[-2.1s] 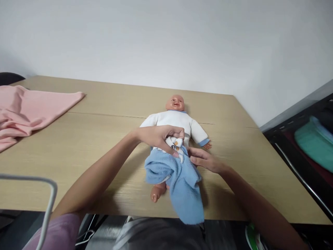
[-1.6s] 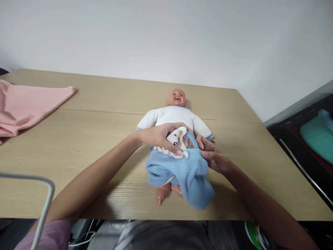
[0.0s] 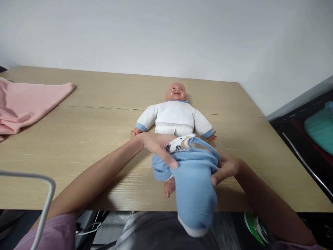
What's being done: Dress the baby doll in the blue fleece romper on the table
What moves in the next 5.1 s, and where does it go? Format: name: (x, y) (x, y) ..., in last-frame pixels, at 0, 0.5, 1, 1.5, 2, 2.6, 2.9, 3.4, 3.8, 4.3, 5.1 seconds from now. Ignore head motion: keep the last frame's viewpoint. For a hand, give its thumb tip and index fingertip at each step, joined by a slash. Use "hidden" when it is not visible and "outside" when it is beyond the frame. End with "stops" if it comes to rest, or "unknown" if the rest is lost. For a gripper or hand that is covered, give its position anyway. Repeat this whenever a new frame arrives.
blue fleece romper: (189, 177) (187, 169) (184, 158) (184, 151) (189, 155) (200, 180) (197, 179) (195, 175) (193, 173) (190, 165) (191, 161)
left hand: (173, 174)/(184, 165) (183, 157)/(187, 158) (170, 173)/(191, 159) (181, 153)/(193, 147) (191, 166)/(200, 153) (189, 179)/(187, 167) (186, 182)/(187, 165) (187, 179)/(193, 157) (186, 182)/(193, 158) (182, 174)/(190, 162) (193, 171)/(185, 152)
right hand: (212, 186)/(191, 170) (218, 195)/(193, 178) (204, 163)/(190, 161) (199, 153)/(197, 159) (199, 153)/(197, 148) (207, 189)/(206, 187) (202, 184)/(200, 176) (199, 178)/(204, 169) (195, 180)/(207, 162) (200, 174)/(195, 162) (204, 177)/(200, 159)

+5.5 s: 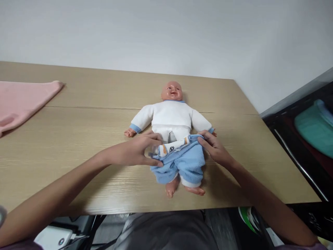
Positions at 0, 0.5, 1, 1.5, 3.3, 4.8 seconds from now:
blue fleece romper: (180, 161) (175, 148) (175, 145) (175, 144) (175, 139) (176, 138)
baby doll: (172, 124) (172, 124) (171, 112) (170, 108) (172, 109) (173, 110)
left hand: (165, 166)/(164, 156) (157, 128)/(155, 129) (154, 123)/(153, 127) (160, 120)/(158, 121) (152, 116)/(154, 119) (156, 121)/(158, 121)
right hand: (197, 140)/(195, 142) (188, 125)/(190, 128) (193, 125)/(192, 127) (186, 124)/(188, 125) (196, 120)/(191, 122) (195, 123)/(194, 127)

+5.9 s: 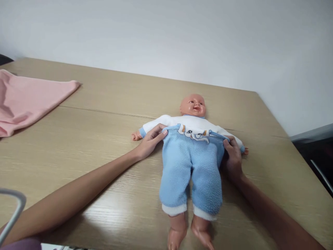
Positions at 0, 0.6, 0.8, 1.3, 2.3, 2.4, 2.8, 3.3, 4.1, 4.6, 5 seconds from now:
blue fleece romper: (192, 167) (191, 166) (190, 166) (189, 168) (186, 169) (186, 170) (186, 162) (187, 163) (189, 165) stops
left hand: (168, 131)/(168, 135) (167, 130)/(165, 131) (165, 131)/(164, 133) (163, 136)/(164, 137) (152, 127)/(155, 127) (152, 125)/(154, 127) (159, 120)/(158, 124) (171, 115)/(168, 117) (177, 108)/(177, 111) (172, 129)/(172, 120) (171, 129)/(171, 122)
right hand: (223, 139)/(222, 144) (214, 137)/(217, 130) (181, 119)/(179, 115) (156, 124)/(151, 121) (169, 132)/(172, 131) (170, 130)/(173, 132) (178, 119)/(179, 120) (184, 115)/(183, 119) (189, 121)/(192, 125) (203, 127)/(207, 132) (225, 143)/(228, 134)

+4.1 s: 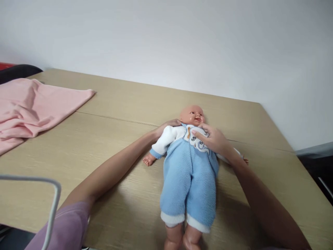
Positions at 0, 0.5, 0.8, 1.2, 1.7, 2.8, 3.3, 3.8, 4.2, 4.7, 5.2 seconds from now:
left hand: (181, 118)/(181, 120) (175, 138)/(175, 129) (174, 137)/(175, 131) (216, 145)/(213, 139) (225, 147)/(222, 144) (217, 138)/(213, 137) (204, 132)/(208, 129) (201, 133)/(208, 130) (206, 133)/(208, 129) (182, 141)/(182, 138) (172, 142)/(168, 149)
right hand: (191, 131)/(194, 134) (204, 138)/(209, 142) (226, 153)/(229, 145) (238, 167)/(239, 157) (235, 141)/(241, 130) (220, 140)/(218, 143) unknown

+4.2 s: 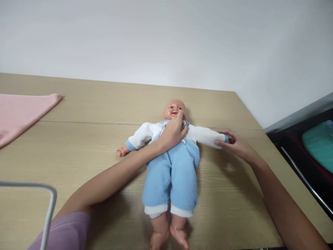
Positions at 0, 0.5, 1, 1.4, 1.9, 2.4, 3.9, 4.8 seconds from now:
blue fleece romper: (172, 169) (172, 168) (176, 166) (176, 163) (174, 162) (175, 171) stops
left hand: (186, 125)/(187, 120) (162, 136)/(162, 133) (153, 139)/(151, 146) (153, 138)/(150, 140) (149, 144)/(148, 140) (156, 177)/(150, 167) (187, 238)/(186, 210) (199, 142)/(200, 125)
right hand: (214, 142)/(214, 134) (201, 147)/(199, 145) (194, 141)/(199, 142) (195, 141)/(194, 146) (176, 212)/(171, 187) (168, 233)/(169, 198) (188, 225)/(199, 200) (212, 142)/(213, 131)

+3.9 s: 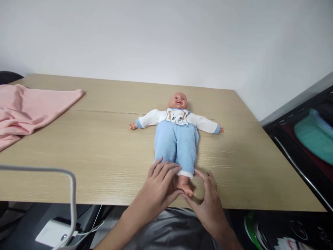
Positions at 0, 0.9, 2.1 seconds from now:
blue fleece romper: (177, 140) (177, 140) (162, 134)
baby doll: (177, 125) (177, 127) (164, 117)
left hand: (184, 191)/(184, 169) (198, 128)/(199, 115) (162, 97)/(163, 96)
right hand: (186, 190)/(196, 171) (209, 128)/(210, 120) (175, 121)/(173, 124)

